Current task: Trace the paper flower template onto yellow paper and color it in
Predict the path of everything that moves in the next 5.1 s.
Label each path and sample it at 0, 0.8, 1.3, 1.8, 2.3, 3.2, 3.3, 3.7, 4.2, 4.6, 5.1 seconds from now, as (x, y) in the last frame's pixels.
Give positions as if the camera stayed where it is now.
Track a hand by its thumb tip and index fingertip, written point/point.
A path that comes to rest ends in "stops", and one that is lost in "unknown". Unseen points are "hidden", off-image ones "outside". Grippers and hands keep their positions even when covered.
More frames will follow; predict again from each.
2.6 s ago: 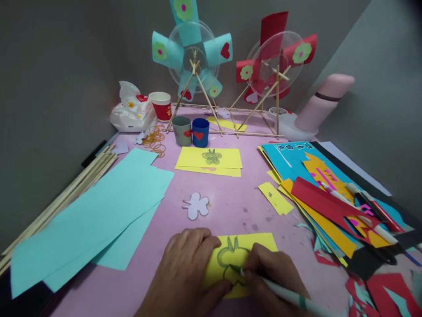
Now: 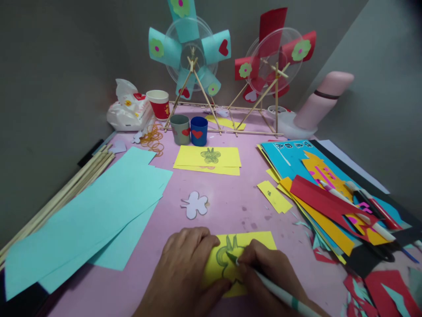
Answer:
left hand: (224, 279)/(219, 251) (225, 278)/(219, 250) (224, 278)/(218, 249) (223, 280)/(218, 249) (221, 276)/(217, 246) (222, 274)/(226, 244) stops
right hand: (240, 265)/(246, 276) (243, 273)/(252, 282) (245, 262)/(251, 275) (244, 271)/(247, 281) (247, 271)/(254, 287) (250, 272)/(245, 272) (250, 272)/(245, 272) (250, 270)/(245, 272) (249, 279)/(244, 282) (253, 282)/(252, 288) (253, 271)/(248, 273)

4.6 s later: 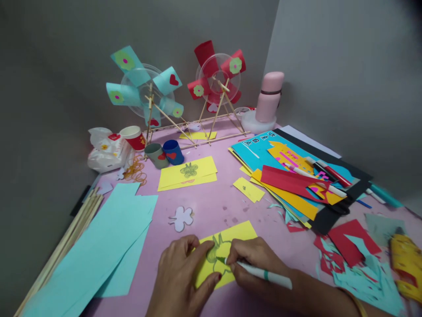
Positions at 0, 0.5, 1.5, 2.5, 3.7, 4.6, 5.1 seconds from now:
white marker with green tip and band: (255, 271) (257, 267) (258, 268) (257, 269) (258, 268) (257, 269) (263, 267)
right hand: (235, 270)/(235, 275) (237, 262)/(233, 264) (239, 266)/(238, 272) (236, 265)/(234, 270) (239, 266)/(237, 269) (235, 265)/(236, 271) (242, 263)/(240, 268)

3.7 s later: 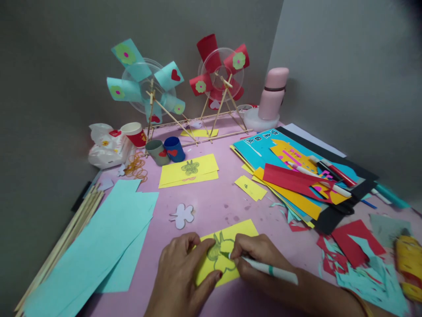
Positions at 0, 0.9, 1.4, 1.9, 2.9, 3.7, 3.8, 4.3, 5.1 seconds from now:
white marker with green tip and band: (260, 267) (259, 268) (265, 266) (265, 265) (261, 268) (267, 264) (268, 264) (272, 264) (276, 266)
right hand: (240, 264)/(238, 268) (236, 263)/(237, 269) (243, 261)/(241, 266) (246, 255)/(241, 259) (240, 255)/(236, 260) (248, 255)/(244, 257) (250, 253)/(246, 257) (253, 254)/(249, 256) (256, 257)/(254, 265)

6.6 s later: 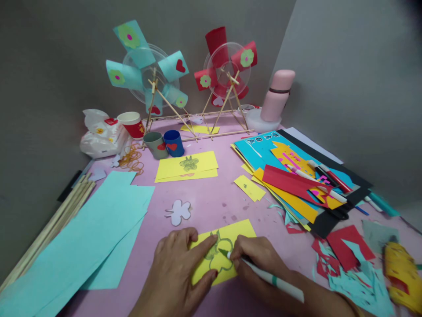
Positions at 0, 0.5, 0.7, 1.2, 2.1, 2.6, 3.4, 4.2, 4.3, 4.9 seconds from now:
white marker with green tip and band: (262, 274) (259, 272) (259, 271) (260, 268) (266, 265) (271, 266) (271, 272) (269, 273) (269, 273) (264, 275)
right hand: (238, 262)/(237, 272) (235, 260)/(234, 269) (235, 257)/(234, 266) (238, 255)/(236, 260) (246, 253)/(242, 257) (250, 254)/(247, 258) (249, 260)/(248, 268) (246, 262)/(247, 271) (247, 263)/(249, 272) (241, 262)/(239, 272)

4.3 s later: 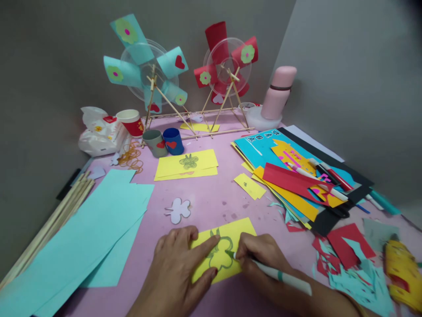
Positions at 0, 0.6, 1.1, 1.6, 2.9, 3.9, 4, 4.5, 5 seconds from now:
white marker with green tip and band: (269, 271) (263, 273) (260, 271) (260, 269) (271, 268) (268, 273) (268, 274) (263, 273) (262, 271)
right hand: (246, 261)/(248, 270) (241, 261)/(239, 271) (236, 258)/(236, 268) (237, 254)/(235, 261) (250, 255)/(248, 261) (248, 258)/(245, 271) (247, 260)/(244, 272) (241, 259)/(240, 271) (238, 256)/(237, 264)

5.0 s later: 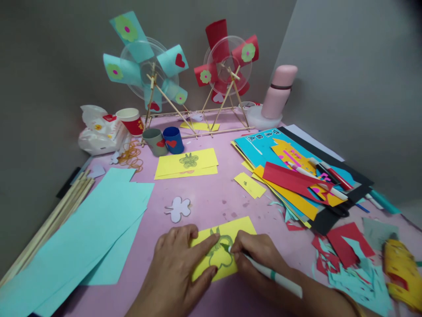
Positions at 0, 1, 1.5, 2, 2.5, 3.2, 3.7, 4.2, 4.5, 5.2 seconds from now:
right hand: (238, 254)/(237, 262) (247, 252)/(246, 259) (247, 256)/(248, 265) (250, 258)/(242, 268) (248, 256)/(237, 265) (242, 253)/(240, 261) (247, 255)/(246, 264) (245, 258)/(244, 270) (251, 259)/(241, 272) (249, 252)/(241, 263)

